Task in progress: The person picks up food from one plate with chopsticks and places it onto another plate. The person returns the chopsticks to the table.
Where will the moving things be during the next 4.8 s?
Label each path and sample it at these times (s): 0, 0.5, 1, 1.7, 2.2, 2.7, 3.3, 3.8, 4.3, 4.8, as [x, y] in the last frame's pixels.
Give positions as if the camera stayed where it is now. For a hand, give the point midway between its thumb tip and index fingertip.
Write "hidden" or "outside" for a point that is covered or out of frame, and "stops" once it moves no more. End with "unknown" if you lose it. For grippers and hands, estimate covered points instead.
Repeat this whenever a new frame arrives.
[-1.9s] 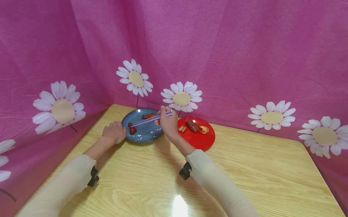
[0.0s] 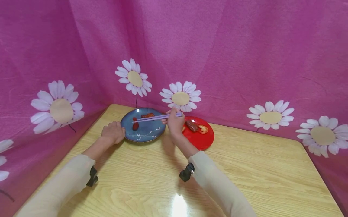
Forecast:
pair of purple chopsticks: [157, 118] [166, 116] [179, 116] [196, 115] [207, 119] [211, 124] [212, 126] [206, 126] stops
dark red drumstick: [135, 125] [141, 121] [152, 120] [167, 119] [177, 123] [182, 131] [185, 135] stops
right hand: [172, 110] [182, 109] [196, 109] [212, 108] [222, 111] [225, 115] [225, 115] [217, 115] stops

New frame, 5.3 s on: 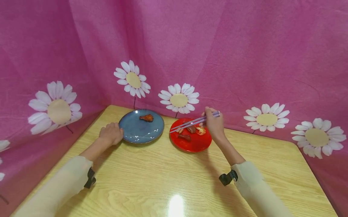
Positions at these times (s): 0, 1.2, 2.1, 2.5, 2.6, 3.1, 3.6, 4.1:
pair of purple chopsticks: [195, 122] [163, 113] [157, 112] [156, 112] [156, 112] [159, 113] [165, 115] [171, 116]
right hand: [205, 111] [173, 103] [164, 103] [164, 103] [164, 103] [168, 104] [179, 107] [186, 109]

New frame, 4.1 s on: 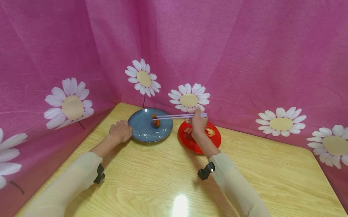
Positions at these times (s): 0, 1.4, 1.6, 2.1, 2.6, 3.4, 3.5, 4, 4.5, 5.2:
pair of purple chopsticks: [180, 116] [209, 118] [212, 118] [222, 122] [233, 126] [240, 135] [240, 135] [239, 137] [233, 134] [229, 137]
orange-brown drumstick: [156, 122] [180, 119] [182, 119] [191, 121] [201, 126] [208, 134] [207, 135] [207, 137] stops
right hand: [196, 109] [227, 112] [230, 113] [241, 116] [250, 122] [257, 129] [257, 130] [255, 131] [249, 128] [243, 129]

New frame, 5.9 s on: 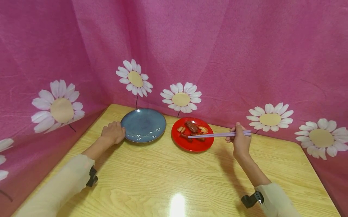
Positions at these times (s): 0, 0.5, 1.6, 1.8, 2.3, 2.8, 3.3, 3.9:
pair of purple chopsticks: [220, 135] [207, 140] [185, 163] [182, 165] [179, 165] [177, 165] [177, 166] hidden
right hand: [233, 126] [219, 130] [185, 169] [183, 172] [184, 173] stops

